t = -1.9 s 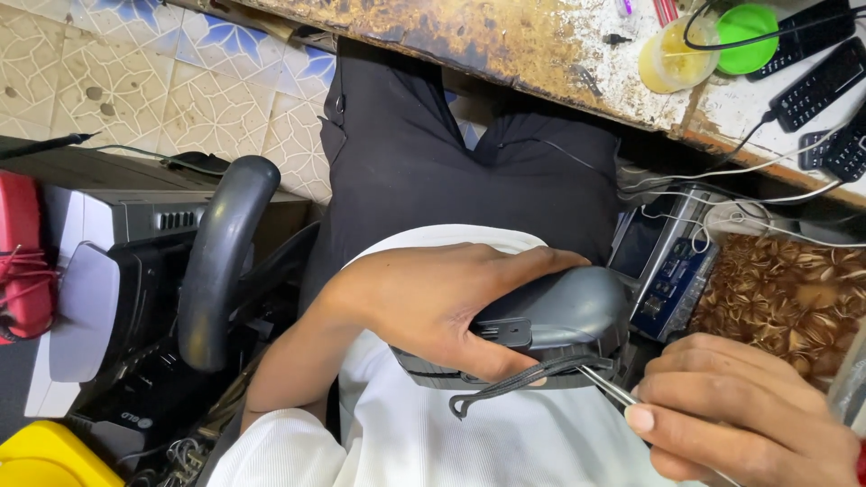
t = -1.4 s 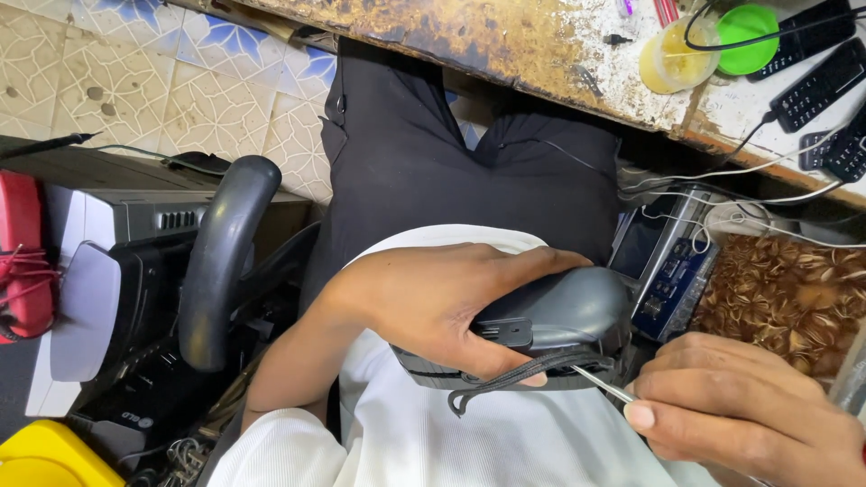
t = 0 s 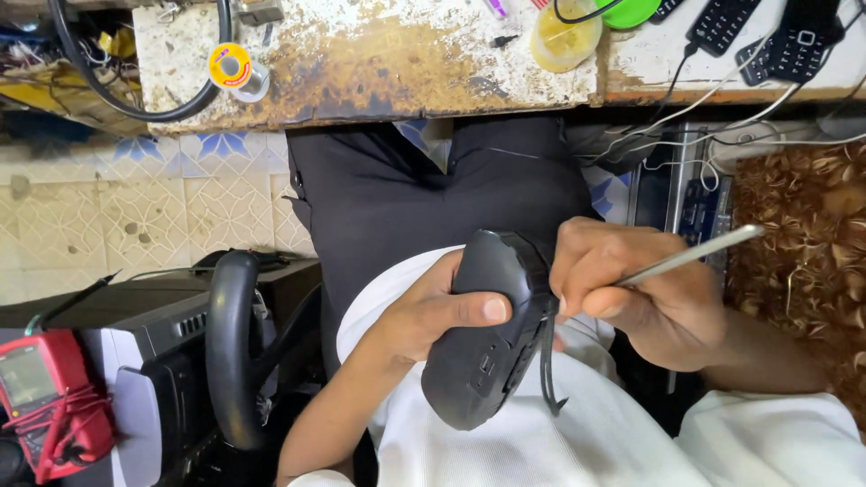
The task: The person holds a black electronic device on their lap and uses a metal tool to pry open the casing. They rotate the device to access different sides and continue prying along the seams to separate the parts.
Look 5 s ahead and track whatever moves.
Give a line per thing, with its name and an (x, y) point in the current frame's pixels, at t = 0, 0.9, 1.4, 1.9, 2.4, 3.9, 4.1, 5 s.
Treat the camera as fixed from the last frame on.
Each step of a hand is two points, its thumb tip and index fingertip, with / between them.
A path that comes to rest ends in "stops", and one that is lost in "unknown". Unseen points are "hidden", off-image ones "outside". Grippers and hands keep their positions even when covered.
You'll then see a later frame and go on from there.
black portable speaker with strap: (490, 331) (475, 338) (463, 282) (374, 312) (362, 302) (365, 288) stops
metal tweezers: (663, 266) (578, 280) (650, 246) (520, 333) (503, 358) (542, 373) (547, 373) (552, 364)
left hand: (506, 310)/(539, 302) (479, 311)/(532, 299) (407, 204)/(527, 207) (348, 400)/(382, 265) (333, 357)/(376, 263) (360, 359)/(373, 249) (355, 362)/(371, 248) (369, 361)/(374, 237)
right hand: (600, 303)/(566, 312) (561, 349)/(503, 242) (564, 270)/(537, 197) (448, 350)/(470, 263) (428, 375)/(461, 291) (477, 353)/(485, 342) (483, 342)/(482, 339) (472, 333)/(472, 327)

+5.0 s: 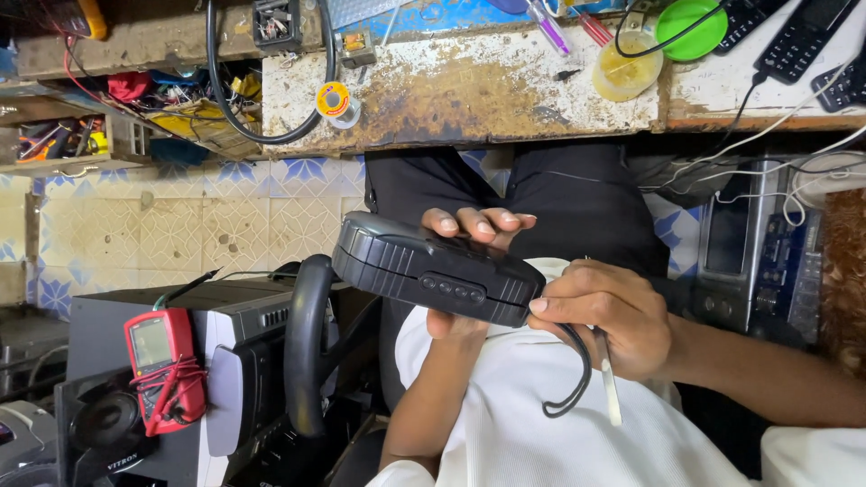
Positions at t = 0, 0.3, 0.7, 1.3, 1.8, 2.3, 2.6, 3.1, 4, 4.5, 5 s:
black portable speaker with strap: (438, 271) (438, 268) (436, 269) (435, 279) (450, 290) (455, 283) (455, 280) (474, 284) (523, 275) (518, 286) (526, 288)
metal tweezers: (602, 349) (597, 351) (585, 354) (605, 350) (579, 355) (568, 353) (574, 342) (569, 326) (581, 284) (570, 300) (571, 297)
left hand: (434, 340)/(445, 235) (432, 325)/(445, 233) (433, 329)/(445, 236) (412, 339)/(440, 246) (448, 356)/(466, 264) (448, 334)/(471, 256) (457, 334)/(475, 251) (433, 313)/(426, 241) (529, 302)/(529, 255) (524, 308)/(519, 268) (535, 311)/(527, 276)
right hand: (528, 317)/(529, 312) (529, 315)/(526, 322) (529, 327)/(521, 336) (559, 317)/(538, 307) (500, 376)/(539, 292) (496, 345)/(529, 288) (505, 340)/(532, 276) (492, 336)/(520, 257) (531, 300)/(539, 258) (532, 311)/(533, 268) (534, 307)/(534, 264)

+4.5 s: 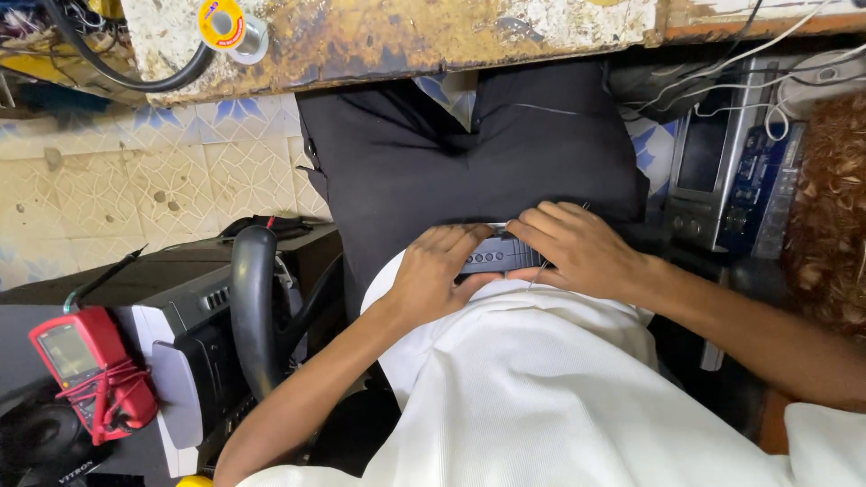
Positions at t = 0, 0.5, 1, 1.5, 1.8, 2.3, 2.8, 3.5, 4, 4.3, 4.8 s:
black portable speaker with strap: (492, 253) (501, 251) (493, 258) (486, 254) (473, 244) (458, 267) (452, 274) (467, 252) (467, 222) (484, 215) (487, 218)
metal tweezers: (551, 264) (551, 260) (547, 262) (540, 251) (528, 234) (508, 238) (492, 239) (509, 221) hidden hidden hidden
left hand: (501, 278)/(492, 232) (512, 275)/(502, 236) (510, 279)/(499, 236) (507, 273)/(492, 228) (500, 260)/(480, 216) (477, 188)/(526, 210) (459, 191)/(508, 219) (478, 283)/(473, 214) (476, 252)/(462, 188) (466, 214)/(477, 182) (471, 218)/(478, 176)
right hand: (509, 279)/(508, 229) (511, 274)/(509, 224) (511, 281)/(507, 227) (518, 271)/(506, 222) (509, 252)/(493, 208) (494, 267)/(464, 225) (482, 273)/(454, 231) (497, 251)/(471, 214) (482, 203)/(461, 159) (491, 171)/(475, 126) (505, 186)/(487, 131)

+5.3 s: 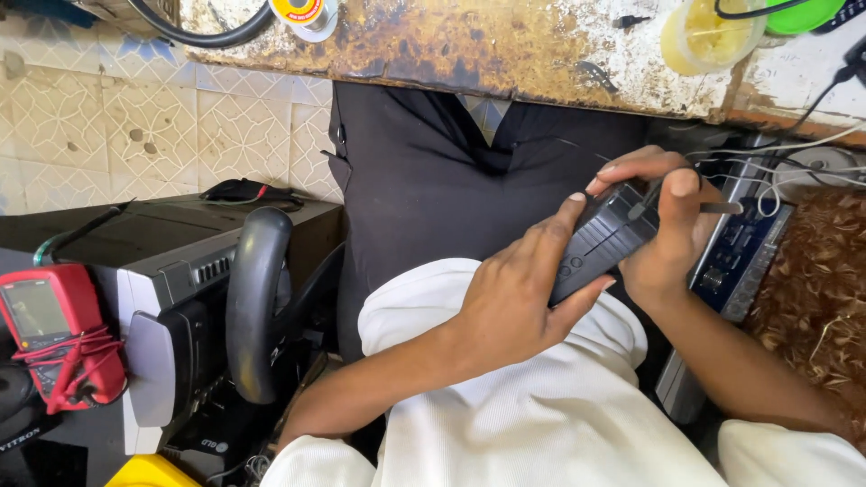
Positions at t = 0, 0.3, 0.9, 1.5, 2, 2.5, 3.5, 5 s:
black portable speaker with strap: (589, 250) (600, 254) (563, 247) (548, 267) (532, 261) (530, 281) (529, 287) (539, 250)
metal tweezers: (704, 207) (725, 211) (668, 177) (645, 180) (602, 235) (587, 251) (594, 253) (607, 221)
left hand: (606, 284)/(576, 197) (622, 289)/(581, 204) (597, 282)/(597, 199) (520, 202)/(576, 210) (497, 184)/(548, 222) (499, 202)/(537, 238) (531, 210)/(555, 239) (554, 284)/(527, 193)
right hand: (680, 175)/(609, 184) (690, 168)/(620, 192) (637, 139)/(576, 171) (596, 141)/(532, 178) (570, 172)/(529, 149) (555, 192)/(513, 188) (571, 199)/(538, 195) (595, 175)/(557, 176)

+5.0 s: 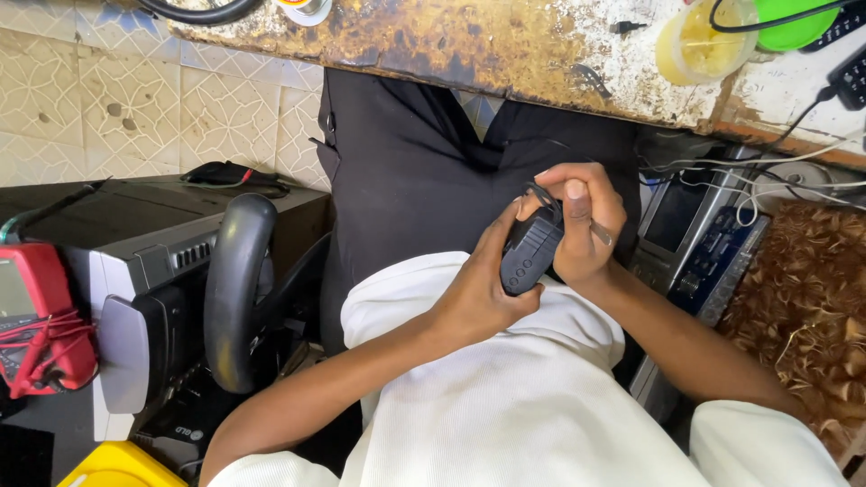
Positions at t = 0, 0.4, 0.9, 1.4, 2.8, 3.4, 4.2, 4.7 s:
black portable speaker with strap: (528, 253) (496, 248) (487, 281) (478, 276) (474, 276) (478, 277) (476, 276) (484, 272)
metal tweezers: (595, 227) (626, 224) (554, 274) (549, 262) (508, 253) (510, 256) (519, 249) (521, 245)
left hand: (541, 286)/(518, 195) (497, 288)/(505, 192) (475, 305)/(499, 242) (475, 298)/(491, 245) (487, 303)/(484, 249) (488, 297)/(478, 254) (484, 297)/(475, 259) (498, 294)/(488, 250)
right hand: (587, 181)/(549, 180) (622, 207)/(596, 159) (509, 300)/(497, 246) (500, 294)/(497, 244) (493, 289)/(484, 247) (492, 294)/(487, 252) (505, 289)/(494, 249) (509, 283)/(498, 247)

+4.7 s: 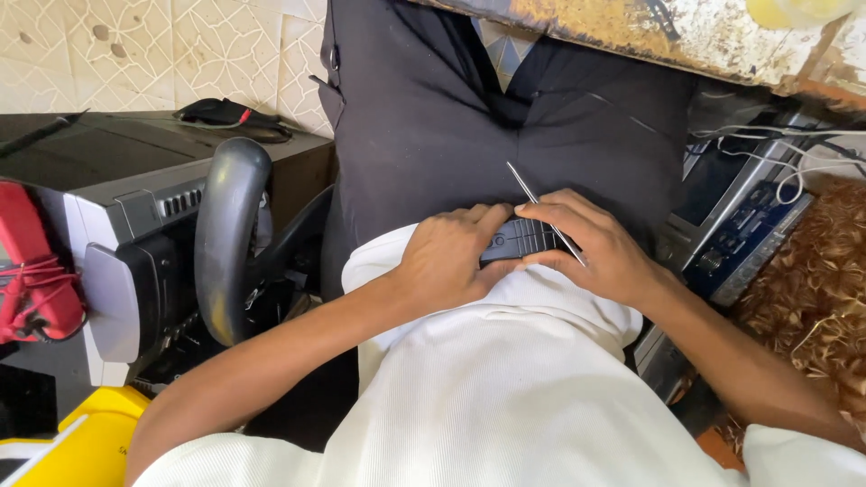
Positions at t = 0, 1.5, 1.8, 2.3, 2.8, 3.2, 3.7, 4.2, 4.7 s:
metal tweezers: (547, 214) (575, 219) (574, 220) (574, 226) (569, 229) (572, 227) (558, 205) stops
right hand: (529, 256)/(519, 214) (546, 233)/(544, 220) (545, 233)/(548, 223) (546, 232)/(556, 229) (542, 236)/(554, 236) (546, 232)/(557, 232) (534, 249)/(528, 200) stops

